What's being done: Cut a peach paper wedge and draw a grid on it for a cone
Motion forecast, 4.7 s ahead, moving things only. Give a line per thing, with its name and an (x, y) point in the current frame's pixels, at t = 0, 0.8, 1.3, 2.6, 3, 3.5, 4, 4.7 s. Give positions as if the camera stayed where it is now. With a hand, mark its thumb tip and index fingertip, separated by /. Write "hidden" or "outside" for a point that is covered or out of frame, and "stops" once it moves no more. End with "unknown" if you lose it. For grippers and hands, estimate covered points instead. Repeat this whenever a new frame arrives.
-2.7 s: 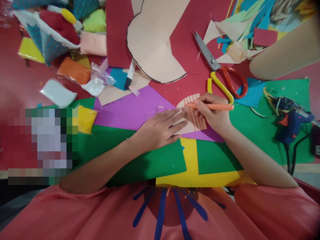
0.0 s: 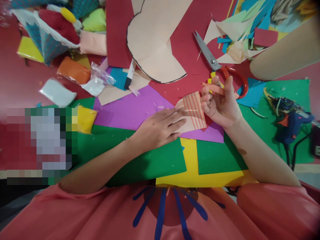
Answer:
orange marker pen: (214, 89) (212, 89) (212, 108) (209, 108) (208, 107) (210, 108) stops
peach paper wedge with orange lines: (190, 115) (190, 115) (190, 114) (187, 109) (187, 109) (187, 109) (186, 107) (185, 107)
left hand: (180, 132)/(186, 120) (179, 132)/(186, 120) (178, 129)/(184, 120) (171, 123)/(181, 114) (173, 124)/(182, 115) (177, 128)/(183, 114) (174, 123)/(179, 109) (176, 127)/(180, 108)
right hand: (217, 74)/(201, 88) (221, 74)/(202, 87) (200, 100)/(197, 108) (194, 102)/(195, 110) (191, 102)/(195, 110) (191, 104)/(200, 115) (192, 104)/(196, 115) (192, 108)/(201, 118)

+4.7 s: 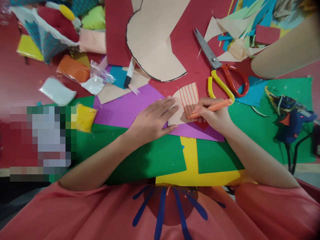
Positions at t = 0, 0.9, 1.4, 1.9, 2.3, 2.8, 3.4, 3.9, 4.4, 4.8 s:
orange marker pen: (210, 109) (210, 111) (221, 105) (211, 104) (210, 105) (217, 106) (210, 107) stops
peach paper wedge with orange lines: (186, 106) (186, 106) (192, 118) (192, 120) (192, 120) (192, 120) (191, 113) (191, 113) (189, 107) (188, 108)
left hand: (176, 126)/(180, 107) (176, 126)/(180, 107) (179, 133)/(184, 117) (180, 135)/(184, 120) (180, 135)/(184, 120) (180, 133)/(183, 120) (181, 130)/(183, 116) (181, 130)/(183, 115) (177, 125)/(181, 110) (177, 125)/(181, 111)
right hand: (192, 107)/(201, 117) (194, 111)/(203, 119) (207, 93)/(201, 102) (195, 98)/(196, 106) (194, 99)/(197, 109) (198, 99)/(202, 112) (193, 101)/(197, 111) (193, 105)/(196, 115) stops

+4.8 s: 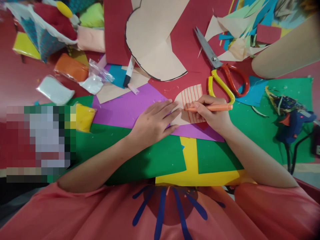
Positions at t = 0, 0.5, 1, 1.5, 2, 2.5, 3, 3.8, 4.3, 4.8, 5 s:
orange marker pen: (209, 108) (219, 109) (209, 110) (209, 112) (215, 110) (212, 105) stops
peach paper wedge with orange lines: (189, 107) (188, 106) (187, 104) (187, 104) (187, 104) (193, 118) stops
left hand: (177, 125)/(181, 111) (177, 124)/(180, 109) (177, 123)/(180, 108) (177, 123)/(181, 109) (177, 123)/(180, 109) (180, 133)/(185, 120) stops
right hand: (192, 104)/(195, 113) (200, 103)/(201, 114) (191, 107)/(196, 116) (192, 111)/(195, 120) (196, 106)/(198, 116) (197, 97)/(197, 107) stops

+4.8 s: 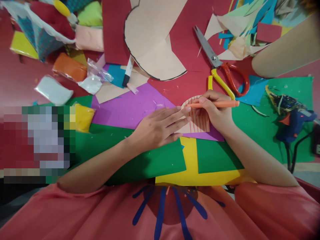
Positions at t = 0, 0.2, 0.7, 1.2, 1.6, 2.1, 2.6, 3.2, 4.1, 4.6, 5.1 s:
orange marker pen: (213, 105) (212, 105) (224, 106) (210, 104) (208, 104) (210, 106) (210, 108) (211, 108) (211, 113) (209, 114) (208, 115)
peach paper wedge with orange lines: (194, 117) (194, 117) (194, 115) (192, 112) (192, 112) (192, 111) (192, 106) stops
left hand: (180, 131)/(189, 119) (180, 132)/(187, 119) (180, 133)/(184, 120) (180, 131)/(184, 117) (181, 130)/(183, 118) (180, 129)/(184, 117) (179, 127)/(183, 113) (178, 127)/(183, 113) (178, 122)/(182, 113) stops
right hand: (197, 97)/(198, 108) (196, 96)/(198, 107) (210, 93)/(202, 103) (194, 98)/(192, 104) (193, 98)/(194, 105) (193, 102)/(196, 111) (194, 102)/(194, 110) (194, 105)/(197, 114) (189, 108)/(196, 118) (189, 112)/(197, 121) (189, 115)/(195, 123)

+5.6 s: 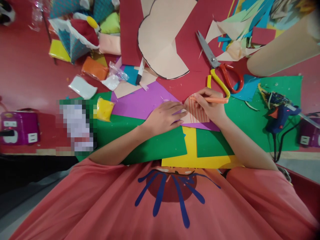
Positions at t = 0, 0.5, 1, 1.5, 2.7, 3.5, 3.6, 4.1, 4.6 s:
peach paper wedge with orange lines: (195, 111) (196, 111) (195, 111) (196, 110) (195, 105) (193, 100) (194, 100) (194, 99) (192, 94)
left hand: (182, 120)/(186, 114) (183, 120)/(187, 115) (182, 120)/(186, 115) (182, 121)/(186, 114) (182, 119)/(184, 111) (180, 115)/(184, 108) stops
right hand: (194, 94)/(195, 100) (193, 93)/(195, 100) (190, 97)/(192, 102) (195, 93)/(198, 102) (191, 98)/(198, 106) (189, 98)/(195, 106) (188, 99)/(195, 107) (195, 96)/(199, 106) (190, 98)/(195, 107)

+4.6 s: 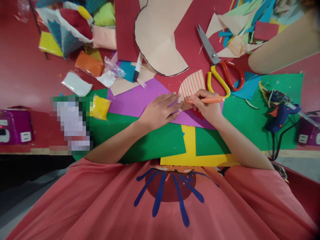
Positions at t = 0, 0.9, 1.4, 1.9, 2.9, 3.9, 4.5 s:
orange marker pen: (206, 101) (205, 100) (209, 96) (232, 95) (206, 99) stops
peach paper wedge with orange lines: (191, 91) (191, 91) (191, 91) (195, 96) (198, 107) (196, 100) (196, 99)
left hand: (179, 112)/(182, 105) (179, 113)/(181, 106) (179, 113)/(183, 104) (180, 116)/(184, 108) (181, 122)/(187, 115) (181, 119)/(184, 112) (181, 119)/(183, 113)
right hand: (189, 96)/(194, 106) (189, 100)/(196, 107) (192, 98)/(196, 105) (223, 78)/(212, 91) (192, 94)/(198, 103) (190, 94)/(194, 102) (189, 98)/(195, 106)

